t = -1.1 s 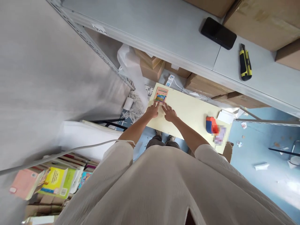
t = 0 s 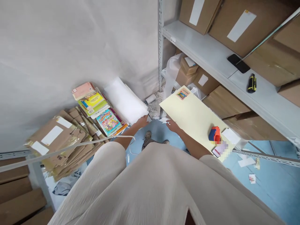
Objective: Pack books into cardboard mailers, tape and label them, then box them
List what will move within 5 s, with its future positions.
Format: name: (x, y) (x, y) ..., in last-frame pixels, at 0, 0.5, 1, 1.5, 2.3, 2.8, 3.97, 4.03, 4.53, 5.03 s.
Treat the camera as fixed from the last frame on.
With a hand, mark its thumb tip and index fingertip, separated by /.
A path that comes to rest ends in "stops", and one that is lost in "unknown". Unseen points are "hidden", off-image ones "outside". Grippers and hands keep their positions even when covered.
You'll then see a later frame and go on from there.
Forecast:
white foam wrapping sheet: (126, 101) (126, 101) (126, 101) (125, 102) (126, 101) (125, 102) (123, 101) (122, 101) (137, 102) (166, 106)
left hand: (149, 122)/(148, 115) (135, 120)/(136, 115) (132, 119)/(134, 114) (132, 119)/(135, 114) (132, 119)/(135, 115) (132, 119)/(134, 115) (131, 114)/(134, 112) (132, 114)/(135, 111) (142, 110)/(145, 105) (165, 113)/(168, 108)
right hand: (166, 123)/(165, 122) (152, 120)/(151, 119) (143, 115)/(144, 112) (143, 116)/(144, 114) (146, 115)/(146, 113) (145, 116)/(145, 112) (144, 111)/(144, 112) (145, 109)/(145, 111) (158, 106)/(160, 109) (188, 115)/(188, 118)

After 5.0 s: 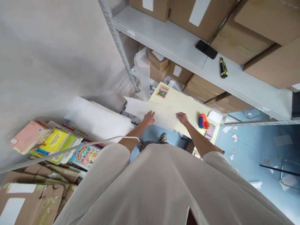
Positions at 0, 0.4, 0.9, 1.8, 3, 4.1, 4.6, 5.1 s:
small orange picture book: (163, 91) (163, 91) (163, 91) (163, 91) hidden (175, 112) (175, 115) (174, 115)
white foam wrapping sheet: (151, 112) (165, 113) (164, 111) (163, 111) stops
left hand: (153, 120)/(154, 112) (163, 120)/(164, 113) (163, 118)/(164, 112) (157, 106)/(160, 99) (155, 106)/(160, 100) (167, 117)/(172, 113) (166, 119)/(172, 116) (166, 121)/(172, 117)
right hand: (176, 114)/(177, 117) (188, 117)/(187, 116) (181, 121)/(179, 118) (164, 99)/(165, 100) unknown

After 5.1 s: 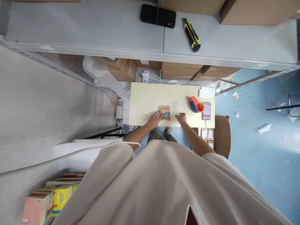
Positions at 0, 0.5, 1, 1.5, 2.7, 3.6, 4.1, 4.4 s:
small orange picture book: (165, 112) (164, 113) (164, 112) (165, 113) (155, 112) hidden hidden hidden
white foam wrapping sheet: (151, 114) (153, 114) (156, 113) (158, 113) (153, 111) (162, 109) (158, 111) (161, 110)
left hand: (159, 122)/(163, 114) (158, 119)/(162, 112) (159, 118)/(164, 114) (162, 119)/(163, 115) (151, 115)/(151, 110) (163, 112)/(163, 109) (156, 114)/(156, 115) (159, 115)/(160, 112)
right hand: (176, 116)/(178, 114) (166, 116)/(166, 113) (164, 116)/(162, 114) (168, 113)/(168, 114) (162, 114)/(163, 114) (170, 107)/(170, 111) (165, 113)/(166, 112) (168, 112)/(169, 111)

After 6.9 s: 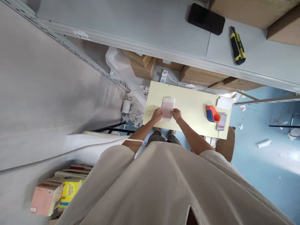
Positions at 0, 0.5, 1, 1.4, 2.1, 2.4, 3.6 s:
white foam wrapping sheet: (168, 108) (155, 92) (156, 93) (156, 93) (160, 98) stops
left hand: (162, 113)/(163, 109) (153, 104)/(152, 96) (156, 107)/(157, 99) (156, 109)/(157, 101) (155, 140)/(153, 131) (152, 151)/(149, 142) outside/(114, 221)
right hand: (171, 112)/(171, 111) (159, 97)/(159, 96) unknown

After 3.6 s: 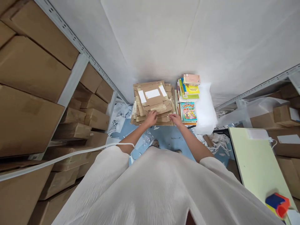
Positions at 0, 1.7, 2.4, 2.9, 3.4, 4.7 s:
cardboard mailer with white labels: (153, 98) (160, 95) (162, 104) (180, 108) (224, 134) (269, 161)
left hand: (156, 118)/(158, 113) (150, 110)/(153, 106) (147, 103)/(146, 99) (162, 102)/(162, 100) unknown
right hand: (168, 115)/(169, 115) (170, 102)/(174, 99) (176, 109)/(180, 106) (196, 117)/(199, 114) (240, 148)/(240, 145) (266, 178)/(262, 177)

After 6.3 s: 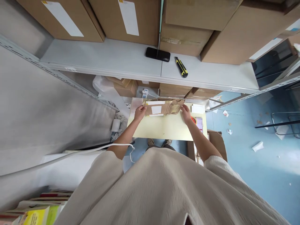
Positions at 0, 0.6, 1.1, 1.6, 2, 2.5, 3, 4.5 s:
cardboard mailer with white labels: (163, 108) (164, 110) (163, 111) (163, 111) (163, 110) (163, 111) (167, 114) (164, 119)
left hand: (146, 108)/(145, 110) (150, 115)/(149, 107) (153, 116)/(154, 111) (153, 110)/(153, 107) (153, 110)/(150, 98) (154, 110)/(154, 106) (159, 112)/(159, 107) (158, 122)/(163, 117)
right hand: (181, 106)/(180, 104) (177, 108)/(177, 104) (175, 109)/(175, 108) (175, 110)/(174, 106) (171, 112)/(176, 101) (173, 112)/(173, 108) (177, 113)/(178, 109) (175, 119)/(175, 115)

